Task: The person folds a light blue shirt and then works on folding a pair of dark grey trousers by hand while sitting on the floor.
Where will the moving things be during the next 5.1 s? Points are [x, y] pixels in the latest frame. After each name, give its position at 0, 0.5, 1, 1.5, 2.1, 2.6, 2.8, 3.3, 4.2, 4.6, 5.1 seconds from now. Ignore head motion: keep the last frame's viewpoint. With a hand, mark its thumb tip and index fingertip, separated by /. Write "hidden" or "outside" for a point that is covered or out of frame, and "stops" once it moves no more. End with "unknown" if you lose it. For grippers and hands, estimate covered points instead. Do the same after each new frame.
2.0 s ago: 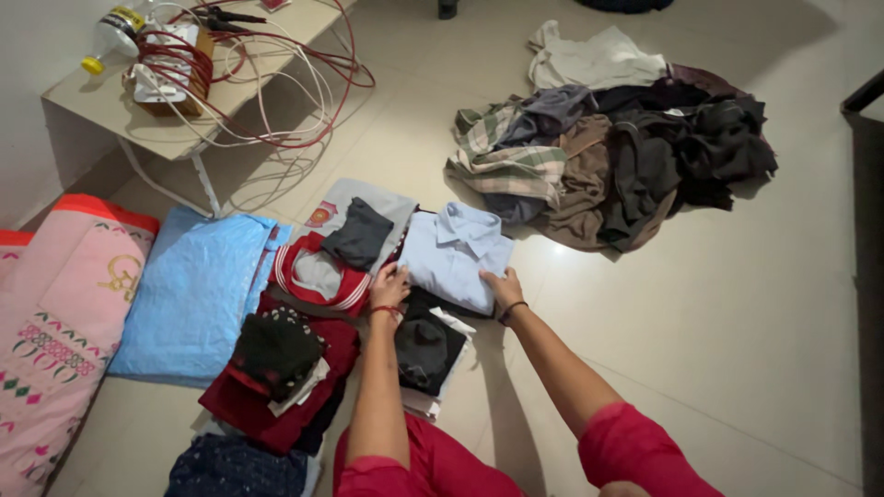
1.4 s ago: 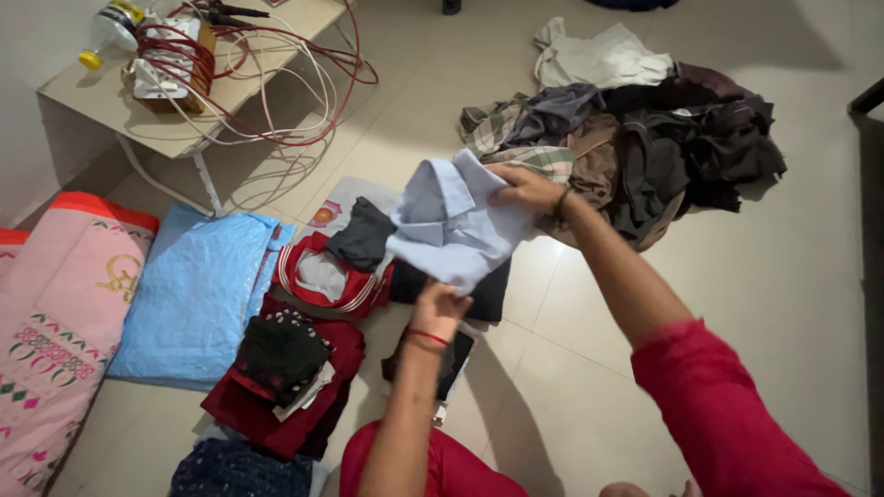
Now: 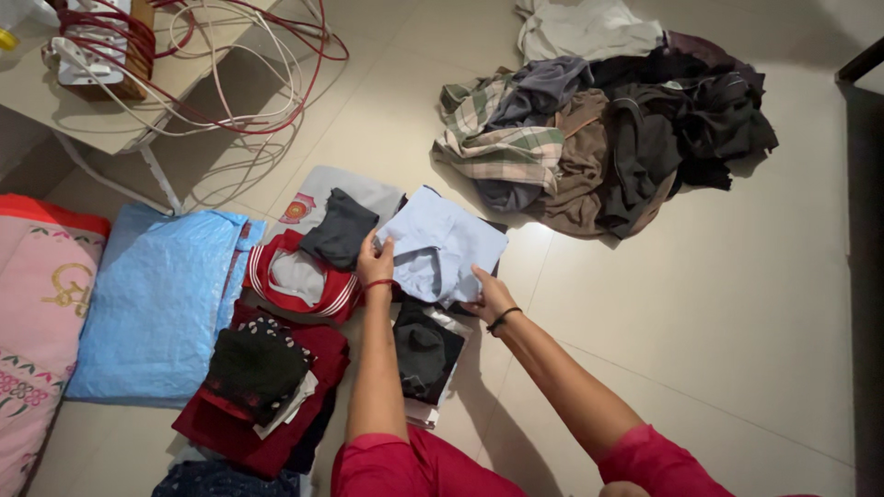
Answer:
light blue collared shirt: [441, 248] [443, 246] [464, 247] stops
dark grey trousers: [663, 145] [663, 145] [663, 145] [663, 145] [681, 220] [641, 288] [635, 279] [639, 288] [590, 340] [595, 343] [644, 247]
left hand: [391, 237]/[376, 229] [388, 243]/[387, 240] [402, 250]/[391, 222] [499, 286]/[497, 265] [583, 379]/[580, 372] [556, 364]/[556, 361] [564, 372]/[563, 366] [579, 385]/[578, 379] [554, 383]/[523, 370] [582, 393]/[561, 368] [592, 310]/[559, 297]
right hand: [475, 266]/[468, 276] [474, 261]/[467, 270] [496, 270]/[513, 263] [596, 220]/[607, 208] [691, 347]/[676, 325] [707, 336]/[707, 322] [700, 320]/[702, 308] [699, 319]/[695, 307] [745, 323]/[763, 313] [693, 317]/[699, 304] [837, 341]/[829, 330]

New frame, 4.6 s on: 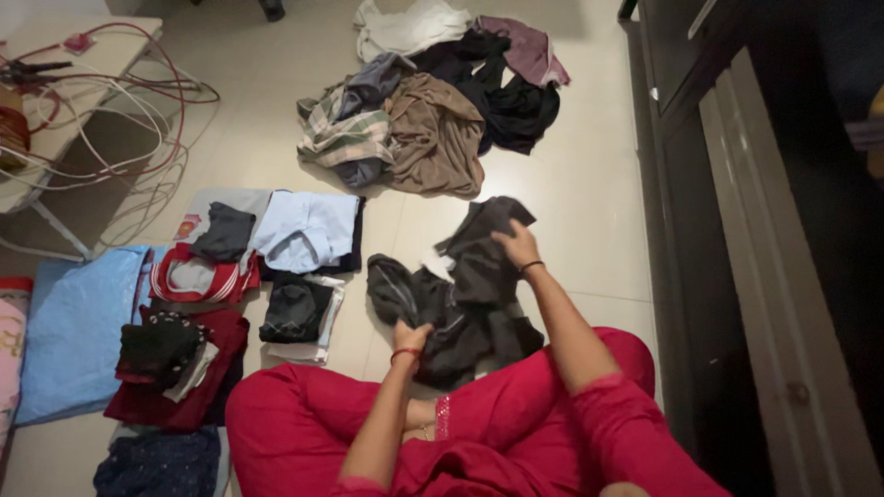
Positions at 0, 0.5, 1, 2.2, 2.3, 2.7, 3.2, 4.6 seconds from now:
dark grey trousers: [459, 290] [479, 201] [475, 220] [469, 254] [473, 252] [476, 250] [483, 292] [460, 328]
left hand: [432, 324]/[417, 311] [422, 256]/[403, 256] [430, 310]/[424, 303] [438, 311]/[445, 306] [452, 314]/[458, 309] [469, 318]/[475, 315] [456, 310]/[464, 302] [423, 327]/[434, 314]
right hand: [492, 237]/[502, 228] [593, 222]/[589, 216] [543, 214]/[546, 208] [506, 294]/[520, 283] [501, 289]/[515, 272] [499, 266]/[511, 251] [477, 299]/[470, 290] [437, 405]/[435, 402]

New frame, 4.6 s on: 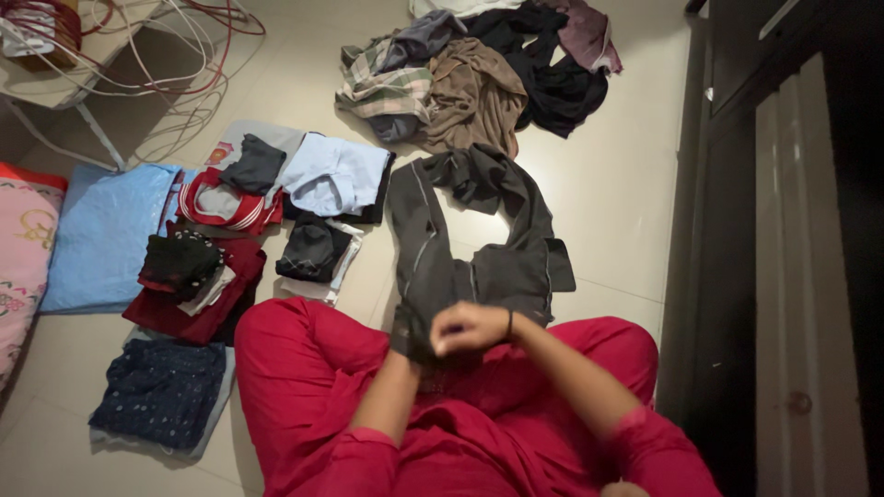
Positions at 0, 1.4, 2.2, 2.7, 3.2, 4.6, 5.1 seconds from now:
dark grey trousers: [477, 269] [461, 283] [455, 292] [454, 289] [451, 294] [448, 298] [452, 283]
left hand: [439, 269]/[451, 259] [433, 285]/[445, 274] [424, 284]/[436, 273] [425, 288]/[438, 276] [431, 290]/[443, 279] [429, 292]/[441, 279] [420, 269]/[431, 254]
right hand: [441, 342]/[440, 340] [443, 280]/[446, 277] [472, 272]/[466, 254] [477, 248]/[479, 239] [466, 275]/[463, 266] [466, 268]/[465, 259] [429, 378]/[445, 365]

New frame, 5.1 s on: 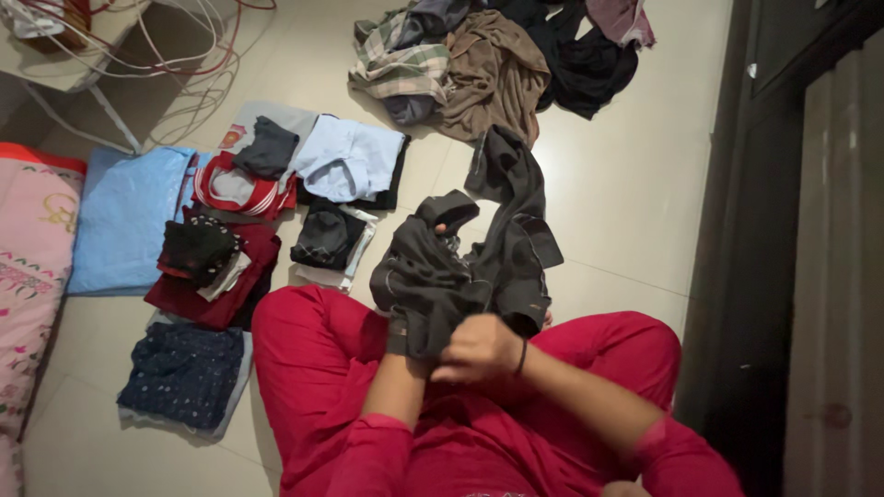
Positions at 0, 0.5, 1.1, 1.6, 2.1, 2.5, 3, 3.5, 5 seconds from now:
dark grey trousers: [463, 273] [457, 262] [478, 263] [498, 246] [514, 265] [552, 251] [541, 248] [534, 250] [519, 253]
left hand: [430, 259]/[442, 243] [441, 249]/[451, 235] [403, 305]/[399, 301] [145, 303]/[134, 287] [452, 258]/[459, 245] [563, 254]/[552, 217] [513, 252]/[513, 247] [519, 254]/[515, 252] [492, 253]/[484, 245]
right hand: [440, 370]/[456, 357] [467, 292]/[459, 271] [564, 216]/[564, 206] [637, 198]/[640, 194] [622, 206]/[618, 217] [601, 214]/[595, 214] [613, 188]/[599, 202] [591, 194]/[568, 205] [536, 224]/[544, 200]

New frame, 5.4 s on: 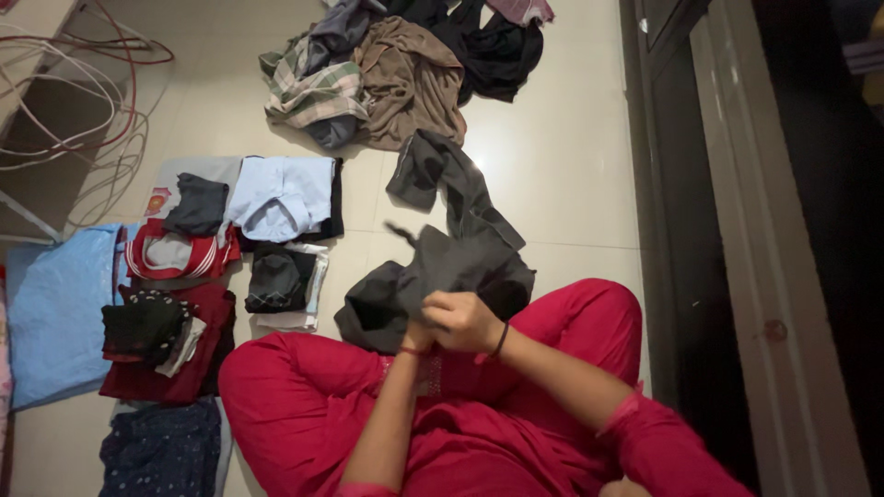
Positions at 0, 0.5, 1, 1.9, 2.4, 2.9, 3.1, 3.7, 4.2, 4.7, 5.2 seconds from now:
dark grey trousers: [456, 269] [434, 287] [432, 292] [460, 257] [503, 223] [488, 238] [507, 235] stops
small clear plastic bag: hidden hidden hidden hidden hidden hidden hidden [490, 265] [471, 267] [477, 267] [482, 273]
left hand: [445, 308]/[445, 299] [440, 303]/[441, 297] [436, 298]/[438, 293] [477, 269]/[475, 273] [501, 218]/[505, 220] [486, 245]/[487, 250] [505, 228]/[499, 228] [466, 264]/[466, 257] [447, 264]/[455, 262] [476, 281]/[447, 258] [470, 279]/[457, 267]
right hand: [430, 323]/[429, 312] [444, 285]/[444, 273] [447, 281]/[437, 268] [491, 209]/[512, 209] [523, 110]/[529, 119] [465, 195]/[480, 197] [497, 159]/[513, 167] [515, 164]/[526, 161] [497, 267]/[497, 260] [501, 270]/[504, 277] [505, 276]/[503, 284]

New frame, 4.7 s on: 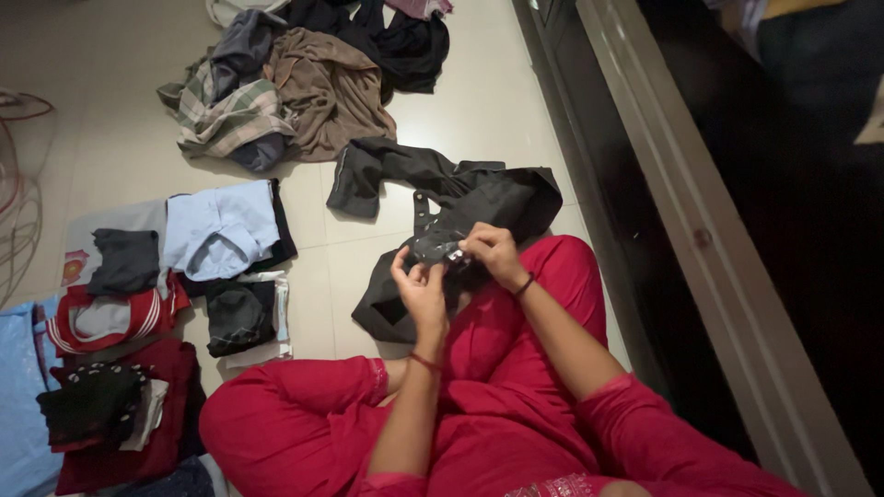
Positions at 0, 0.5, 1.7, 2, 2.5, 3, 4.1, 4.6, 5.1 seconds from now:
small clear plastic bag: [439, 247] [445, 251] [457, 253] [462, 247] [456, 254] [451, 257] [445, 254] stops
left hand: [442, 260]/[408, 246] [436, 260]/[420, 252] [455, 258]/[457, 252] [461, 263]/[466, 256] [456, 262]/[458, 257] [449, 267]/[454, 266] [446, 269]/[452, 264] [444, 267]/[447, 264] [424, 267]/[429, 263]
right hand: [463, 244]/[466, 251] [468, 249]/[467, 257] [473, 237]/[468, 242] [474, 233]/[473, 240] [465, 245]/[463, 247] [459, 252]/[459, 254] [468, 266]/[473, 258] [460, 270]/[462, 261] [471, 273]/[465, 272]

